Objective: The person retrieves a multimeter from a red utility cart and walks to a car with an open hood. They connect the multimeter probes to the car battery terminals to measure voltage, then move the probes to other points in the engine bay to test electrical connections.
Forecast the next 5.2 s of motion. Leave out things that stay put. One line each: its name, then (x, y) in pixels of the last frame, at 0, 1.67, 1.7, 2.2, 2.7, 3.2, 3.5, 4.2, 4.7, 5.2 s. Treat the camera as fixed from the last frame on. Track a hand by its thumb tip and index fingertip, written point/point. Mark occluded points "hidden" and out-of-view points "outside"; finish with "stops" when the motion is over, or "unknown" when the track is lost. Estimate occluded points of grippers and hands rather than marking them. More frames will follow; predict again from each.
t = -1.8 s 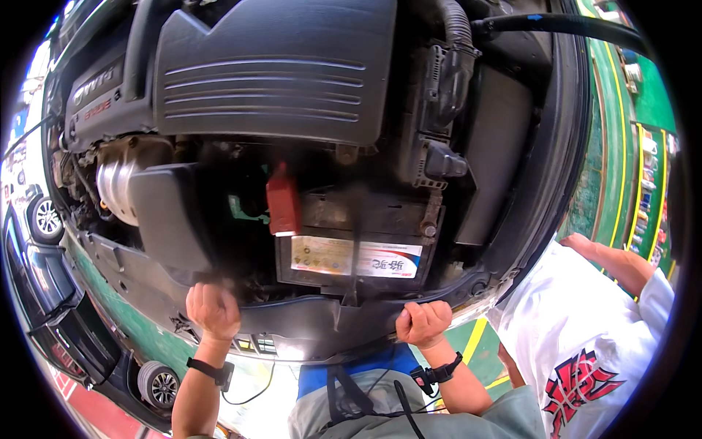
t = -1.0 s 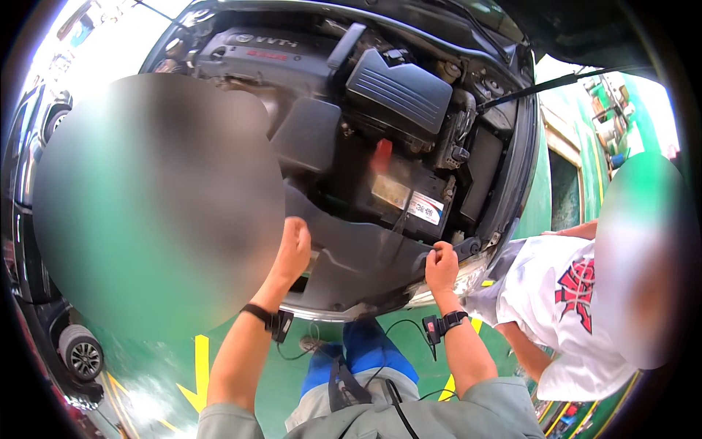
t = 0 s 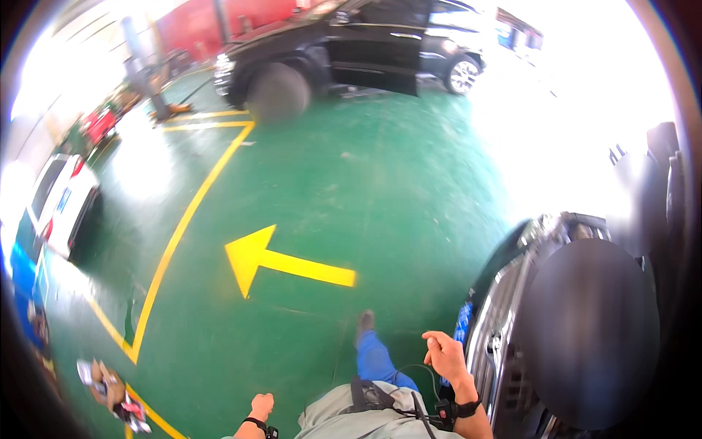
left hand: (268, 395)/(269, 401) (179, 270)/(181, 274) (182, 276)/(184, 279) (153, 230)/(155, 233) (132, 175)/(134, 182) (106, 151)/(109, 151) (103, 149)/(104, 150) (109, 153)/(109, 155) (106, 163)/(106, 163) (113, 144)/(113, 145)
right hand: (431, 339)/(426, 338) (191, 140)/(194, 143) (190, 142)/(193, 145) (157, 170)/(161, 174) (139, 165)/(142, 168) (121, 139)/(122, 140) (117, 139)/(117, 140) (121, 137)/(122, 138) (132, 116)/(133, 117) (138, 110)/(139, 109)

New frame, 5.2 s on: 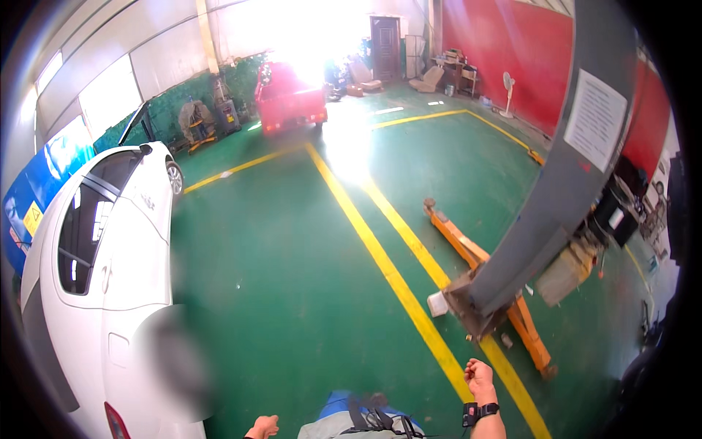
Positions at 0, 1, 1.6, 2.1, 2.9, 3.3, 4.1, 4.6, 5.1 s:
left hand: (282, 422)/(281, 425) (312, 231)/(309, 238) (321, 193)/(323, 198) (321, 148)/(321, 150) (333, 89)/(334, 88) (332, 83)/(331, 83) (316, 72)/(314, 71) (306, 77)/(305, 77) (307, 77)/(307, 77)
right hand: (471, 368)/(472, 361) (453, 209)/(456, 205) (408, 135)/(407, 133) (400, 118)/(401, 119) (384, 85)/(385, 84) (378, 83)/(377, 83) (350, 70)/(350, 71) (320, 70)/(319, 71) (299, 81)/(295, 82)

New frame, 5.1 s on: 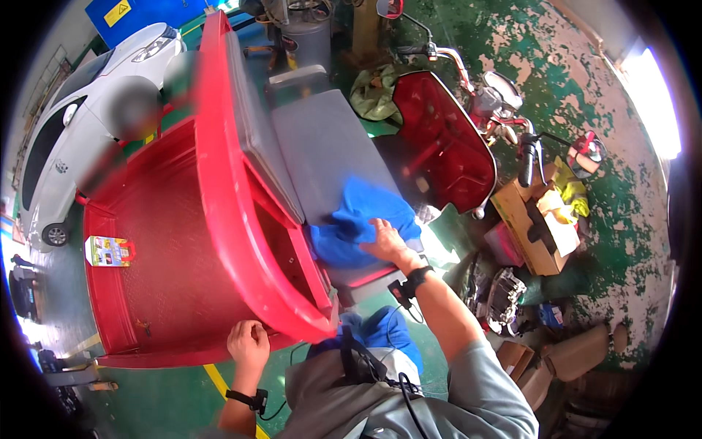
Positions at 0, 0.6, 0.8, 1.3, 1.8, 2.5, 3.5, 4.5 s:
blue cloth: (360, 225) (341, 235) (361, 246) (381, 342) (361, 394) (325, 374) (288, 379) (284, 369)
gray padded hinged cart seat: (332, 165) (332, 165) (332, 165) (332, 165) (342, 187) (396, 154) stops
left hand: (258, 326)/(256, 325) (318, 356)/(294, 350) (329, 349)/(299, 343) (399, 349)/(350, 323) (334, 407)/(321, 383) (287, 382)/(288, 362) (285, 350)/(290, 350) (284, 360)/(284, 353)
right hand: (363, 247)/(373, 220) (355, 251)/(346, 231) (383, 278)/(363, 258) (375, 329)/(365, 328) (366, 290)/(362, 282) (485, 230)/(485, 214) (324, 231)/(326, 223) (331, 231)/(326, 224)

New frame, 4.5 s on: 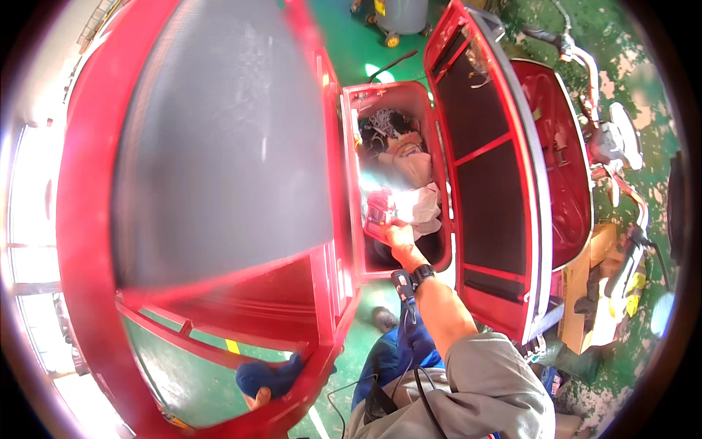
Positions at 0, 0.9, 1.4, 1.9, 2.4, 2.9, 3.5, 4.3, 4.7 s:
blue cloth: (269, 376) (222, 382) (191, 286) (267, 271) (226, 305) (226, 305) hidden hidden hidden
red multimeter with probe leads: (381, 214) (469, 349) (474, 388) outside (287, 427) (151, 381) (115, 364) (89, 318) (78, 298)
left hand: (267, 377)/(274, 365) (174, 376)/(182, 357) (188, 256)/(181, 237) (284, 277)/(272, 250) (221, 263)/(224, 245) (145, 387)/(144, 376) (108, 362)/(110, 363) (86, 318)/(87, 318) (78, 305)/(77, 299)
right hand: (380, 230)/(379, 218) (466, 375)/(459, 333) (460, 414)/(478, 367) outside outside/(286, 410) (151, 389)/(152, 373) (117, 367)/(118, 353) (85, 311)/(90, 312) (76, 292)/(81, 292)

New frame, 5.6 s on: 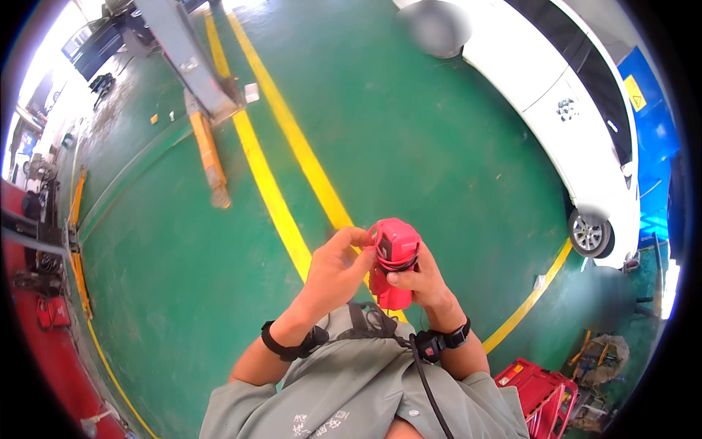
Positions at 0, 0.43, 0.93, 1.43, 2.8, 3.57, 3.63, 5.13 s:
red multimeter with probe leads: (394, 262) (392, 82) (352, 10) outside outside outside outside outside
left hand: (376, 249)/(373, 238) (345, 71)/(337, 71) outside/(288, 1) outside outside outside outside outside
right hand: (388, 277)/(383, 230) (397, 78)/(379, 71) (360, 24)/(354, 10) outside outside outside outside outside

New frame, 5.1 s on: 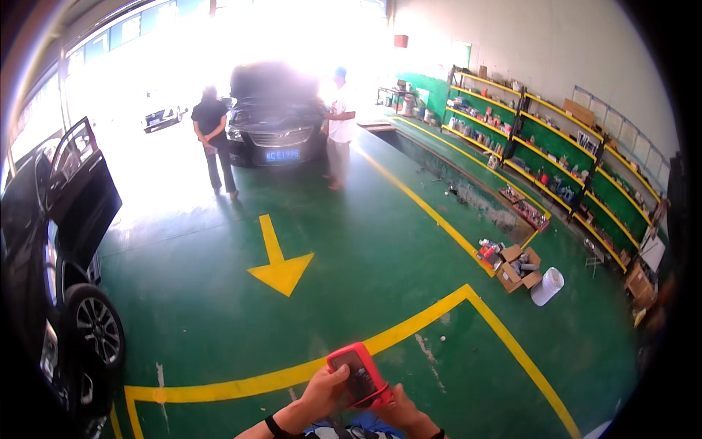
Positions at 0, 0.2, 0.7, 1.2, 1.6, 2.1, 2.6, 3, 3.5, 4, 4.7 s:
red multimeter with probe leads: (360, 376) (357, 308) (353, 198) (380, 147) (391, 130) (391, 117) (389, 109) (381, 103) (365, 98) (352, 95) (342, 95)
left hand: (344, 365)/(356, 361) (350, 300)/(352, 293) (346, 182)/(351, 184) (378, 140)/(380, 142) (391, 128)/(390, 129) (390, 118)/(386, 112) (389, 110)/(387, 107) (380, 104)/(377, 101) (366, 99)/(363, 96) (353, 96)/(352, 94) (344, 96)/(341, 93)
right hand: (395, 384)/(356, 385) (373, 334)/(354, 333) (365, 229)/(364, 232) (382, 154)/(381, 156) (390, 136)/(390, 135) (390, 122)/(391, 121) (387, 114)/(388, 112) (381, 106)/(379, 106) (366, 100)/(364, 100) (354, 98)/(352, 97) (346, 95)/(342, 97)

